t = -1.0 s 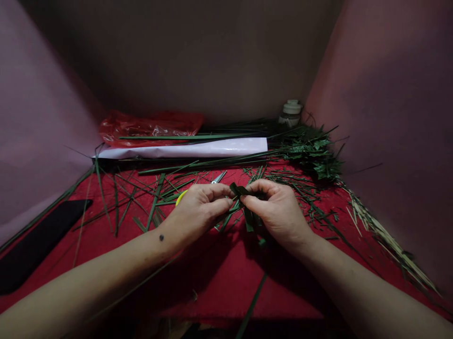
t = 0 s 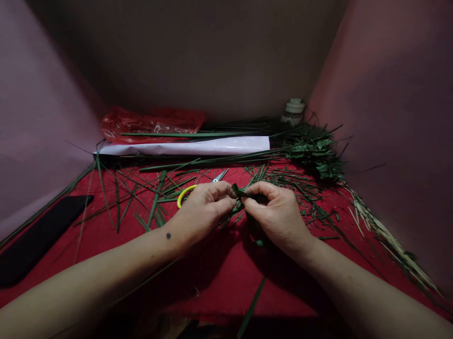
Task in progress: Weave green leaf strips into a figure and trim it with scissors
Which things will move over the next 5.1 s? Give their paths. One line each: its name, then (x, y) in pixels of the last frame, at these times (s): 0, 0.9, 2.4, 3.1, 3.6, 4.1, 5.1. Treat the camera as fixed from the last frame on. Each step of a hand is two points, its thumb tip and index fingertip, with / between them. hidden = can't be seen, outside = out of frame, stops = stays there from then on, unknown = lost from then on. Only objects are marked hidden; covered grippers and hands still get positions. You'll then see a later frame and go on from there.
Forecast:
woven green leaf figure: (241, 200) (248, 199) (245, 201) (245, 207) (234, 228) (239, 220) (240, 209)
left hand: (240, 202)/(240, 206) (238, 199)/(240, 200) (239, 201)/(233, 204) (236, 190)/(234, 186) (239, 187)/(239, 194) (230, 188)/(227, 194) (219, 177)/(216, 182)
right hand: (246, 200)/(241, 200) (246, 194)/(253, 198) (244, 197)/(248, 200) (241, 203)/(245, 207) (232, 224)/(242, 226) (236, 217)/(236, 218) (243, 206)/(247, 206)

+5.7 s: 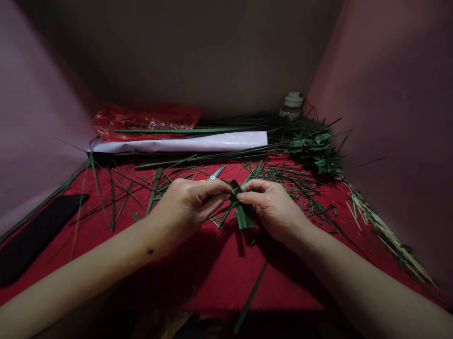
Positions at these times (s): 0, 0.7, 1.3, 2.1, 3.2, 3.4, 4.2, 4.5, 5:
woven green leaf figure: (240, 202) (241, 203) (241, 202) (244, 197) (244, 199) (243, 199) (242, 197) (243, 193) (243, 192)
left hand: (230, 200)/(234, 196) (229, 200)/(239, 197) (229, 199)/(237, 196) (227, 193)/(234, 189) (234, 198)/(242, 198) (235, 199)/(244, 198) (238, 196)/(245, 197) (239, 193)/(244, 194) (239, 191)/(243, 188)
right hand: (239, 197)/(239, 195) (240, 197)/(244, 193) (240, 196)/(242, 193) (243, 189)/(246, 190) (242, 191)/(245, 190) (241, 191)/(244, 190) (245, 189)/(242, 191) (245, 186)/(243, 188) (246, 185)/(244, 186)

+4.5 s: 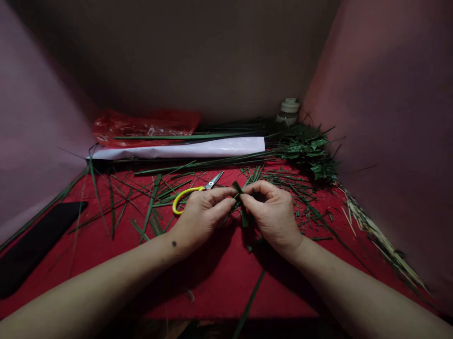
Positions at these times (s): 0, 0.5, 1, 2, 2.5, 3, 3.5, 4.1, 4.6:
left hand: (237, 201)/(242, 201) (237, 200)/(241, 196) (237, 201)/(242, 194) (236, 198)/(242, 195) (237, 196)/(240, 199) (229, 197)/(235, 193) (231, 198)/(237, 195) stops

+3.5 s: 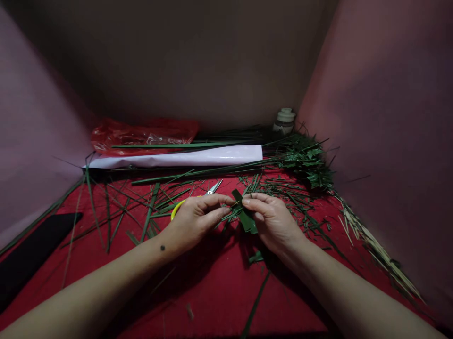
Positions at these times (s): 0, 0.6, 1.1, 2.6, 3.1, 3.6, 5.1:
left hand: (231, 210)/(236, 205) (230, 210)/(237, 204) (230, 212)/(237, 204) (232, 212)/(237, 206) (232, 214)/(238, 208) (232, 213)/(238, 209) (232, 215)/(234, 215)

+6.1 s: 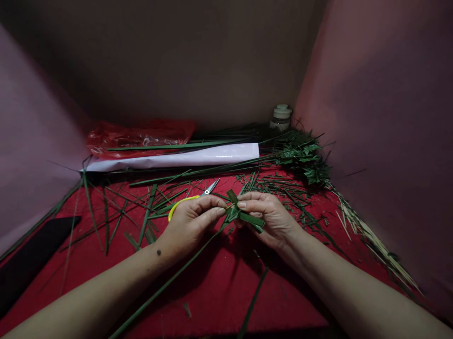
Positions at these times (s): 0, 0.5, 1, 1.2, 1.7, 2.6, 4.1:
woven green leaf figure: (236, 212) (235, 214) (233, 221) (230, 212) (231, 210) (228, 203) (232, 218)
left hand: (226, 210)/(228, 212) (226, 210)/(225, 215) (227, 207)/(229, 207) (225, 204)/(223, 213) (228, 201)/(223, 207) (227, 198)/(222, 205) (229, 210)/(225, 212)
right hand: (238, 206)/(238, 201) (238, 208)/(237, 203) (233, 212)/(231, 202) (234, 205)/(234, 194) (235, 213)/(235, 193) (229, 203)/(237, 187) (235, 214)/(234, 195)

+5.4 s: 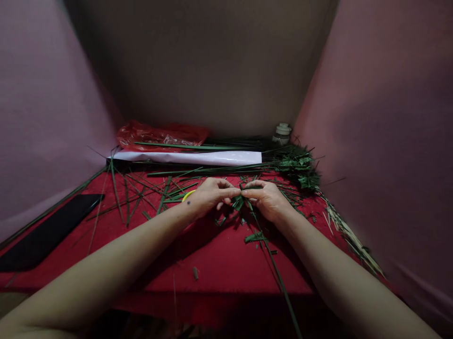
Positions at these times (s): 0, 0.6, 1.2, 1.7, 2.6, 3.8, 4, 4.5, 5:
woven green leaf figure: (241, 202) (240, 197) (238, 204) (232, 192) (236, 196) (239, 200) (241, 203) (236, 208) (232, 209)
left hand: (240, 191)/(237, 195) (239, 200)/(238, 200) (240, 198)/(239, 199) (230, 185)/(226, 191) (235, 199)/(232, 197) (236, 207)/(237, 193) (239, 203)/(239, 195) (237, 194)/(233, 196) (235, 194)/(228, 199)
right hand: (242, 194)/(246, 187) (242, 195)/(243, 191) (238, 205)/(235, 195) (241, 196)/(238, 185) (236, 200)/(238, 197) (235, 199)/(234, 200) (234, 200)/(234, 200) (230, 206)/(229, 211) (228, 208)/(227, 210)

